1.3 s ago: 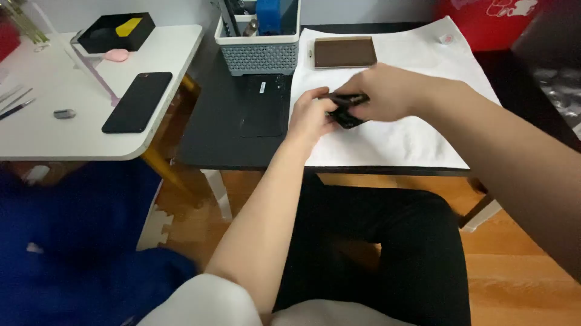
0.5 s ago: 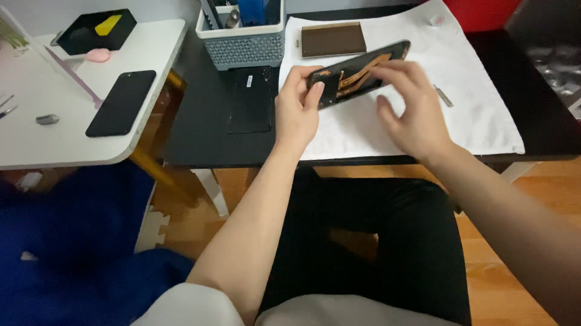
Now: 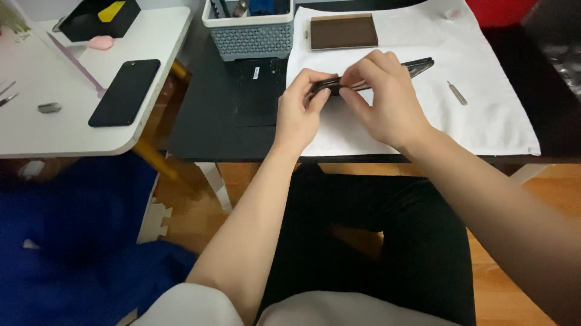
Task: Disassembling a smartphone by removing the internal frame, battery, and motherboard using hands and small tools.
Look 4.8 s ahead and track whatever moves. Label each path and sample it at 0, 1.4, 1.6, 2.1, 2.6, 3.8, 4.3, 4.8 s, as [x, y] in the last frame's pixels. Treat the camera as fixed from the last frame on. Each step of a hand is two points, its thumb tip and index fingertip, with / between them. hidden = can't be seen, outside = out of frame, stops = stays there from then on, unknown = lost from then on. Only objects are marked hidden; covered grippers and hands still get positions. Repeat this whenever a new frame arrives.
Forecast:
black smartphone body: [365, 79] [368, 79] [367, 79] [367, 79] [366, 79] [353, 77] [359, 98] [364, 100]
small SIM card tray: hidden hidden hidden hidden hidden [383, 30] [385, 20] [388, 41]
orange flex cable marked 2: hidden hidden hidden hidden hidden [363, 69] [363, 93] [364, 98]
left hand: [325, 92]/[332, 81] [327, 95]/[330, 87] [327, 93]/[331, 86] [328, 93]/[330, 83] [327, 94]/[331, 86] [316, 68]/[319, 56] [310, 89]/[315, 84] [315, 93]/[318, 90]
right hand: [345, 90]/[345, 85] [338, 86]/[335, 89] [337, 85]/[335, 84] [336, 84]/[334, 86] [339, 86]/[336, 91] [390, 35]/[393, 33] [397, 5]/outside [394, 32]/[391, 31]

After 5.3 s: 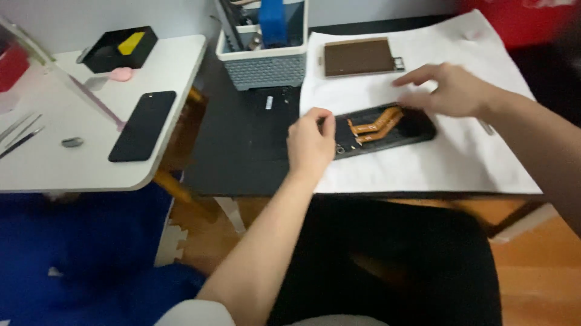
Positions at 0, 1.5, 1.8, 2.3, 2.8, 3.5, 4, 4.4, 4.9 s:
black smartphone body: [379, 129] [377, 146] [376, 146] [381, 145] [383, 144] [372, 150] stops
black phone internal frame: hidden [378, 127] [424, 83] [462, 92] [478, 88] [460, 128] [453, 139] [441, 147] [446, 144]
orange flex cable marked 2: [376, 124] [385, 148] stops
left hand: [329, 118]/[332, 118] [353, 150]/[314, 106] [358, 149]/[322, 112] [354, 169]/[343, 118] [355, 167]/[346, 125] [453, 94]/[444, 65] [446, 91]/[448, 85] [427, 102]/[428, 107] [431, 106]/[435, 102]
right hand: [402, 100]/[395, 86] [390, 138]/[383, 127] [455, 86]/[435, 94] [497, 101]/[474, 105] [519, 99]/[489, 105] [492, 114]/[466, 135] [487, 117]/[463, 142] [477, 123]/[469, 160] [480, 123]/[462, 150]

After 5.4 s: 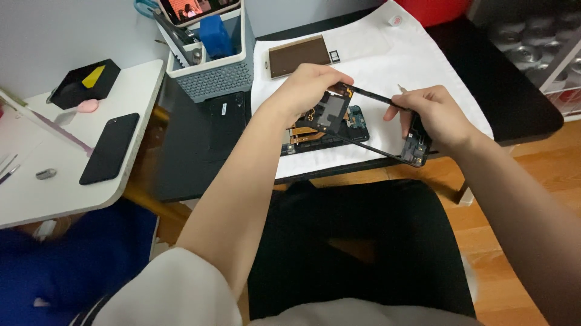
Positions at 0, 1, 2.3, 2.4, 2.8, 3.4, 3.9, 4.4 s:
black phone internal frame: [369, 121] [370, 123] [374, 134] [374, 134] [376, 136] [375, 138] [382, 139] [359, 123]
left hand: [339, 74]/[353, 79] [347, 91]/[353, 91] [330, 102]/[347, 97] [334, 105]/[347, 97] [344, 107]/[347, 100] [338, 112]/[339, 109] [341, 107]/[344, 104] [350, 105]/[349, 102]
right hand: [394, 100]/[386, 119] [392, 99]/[386, 119] [353, 106]/[354, 109] [353, 106]/[354, 108] [354, 109]/[353, 104] [356, 111]/[358, 104] [358, 109]/[358, 103] [361, 83]/[362, 92]

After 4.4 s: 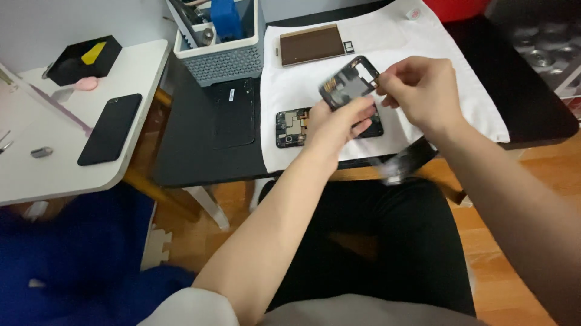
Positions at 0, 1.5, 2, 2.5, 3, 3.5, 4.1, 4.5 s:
black phone internal frame: [377, 118] [334, 109] [334, 111] [334, 111] [331, 114] [330, 113] [329, 77] [322, 77]
left hand: [371, 98]/[367, 95] [350, 100]/[339, 94] [351, 100]/[339, 95] [349, 101]/[337, 99] [349, 97]/[332, 105] [347, 95]/[333, 102] [311, 106]/[313, 84] [356, 73]/[348, 66]
right hand: [381, 76]/[381, 85] [363, 92]/[361, 103] [363, 94]/[361, 104] [362, 93]/[359, 104] [358, 102]/[355, 103] [358, 98]/[353, 100] [358, 79]/[352, 82] [358, 86]/[352, 85]

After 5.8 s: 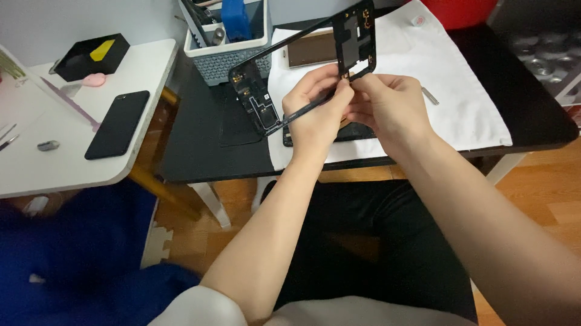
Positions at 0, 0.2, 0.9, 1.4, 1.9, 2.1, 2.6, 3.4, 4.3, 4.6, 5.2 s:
black phone internal frame: [304, 69] [301, 70] [295, 75] [295, 76] [293, 75] [293, 76] [296, 80] [325, 66] [416, 44] [481, 58] [409, 76]
left hand: [345, 85]/[341, 68] [343, 87]/[338, 69] [341, 89]/[336, 73] [342, 89]/[339, 73] [339, 88]/[334, 74] [340, 89]/[335, 74] [349, 94]/[343, 75] [355, 94]/[338, 80] [397, 98]/[355, 84] [321, 113]/[315, 87] [321, 144]/[299, 94]
right hand: [348, 82]/[344, 89] [347, 86]/[341, 92] [345, 90]/[339, 97] [346, 90]/[339, 97] [341, 88]/[337, 96] [341, 86]/[336, 94] [350, 93]/[344, 96] [389, 86]/[382, 84] [431, 98]/[432, 99] [507, 68]/[506, 72] [376, 103]/[376, 103]

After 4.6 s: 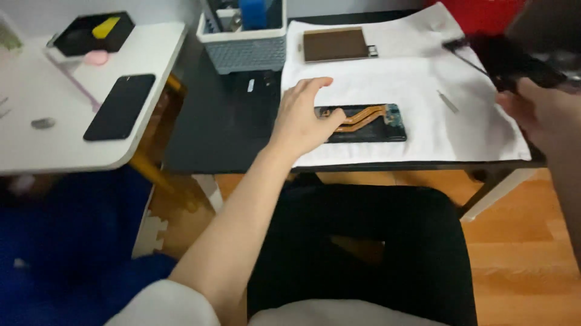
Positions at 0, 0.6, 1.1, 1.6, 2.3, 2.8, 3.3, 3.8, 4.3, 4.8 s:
black phone internal frame: [504, 68] [464, 77] stops
left hand: [338, 111]/[332, 83] [334, 143]/[315, 89] [295, 123]/[315, 101] [296, 123]/[315, 104] [295, 124]/[315, 113] [297, 124]/[316, 115] [296, 123]/[316, 115] [314, 119]/[320, 119] [324, 121]/[320, 123] [326, 120]/[320, 120]
right hand: [523, 80]/[522, 84] [392, 105]/[392, 105] [385, 108]/[386, 105] [384, 111]/[385, 109] [385, 116]/[388, 111] [385, 116]/[388, 115] [385, 116]/[390, 115] [384, 116]/[387, 110] [383, 118]/[385, 104] [385, 117]/[384, 100]

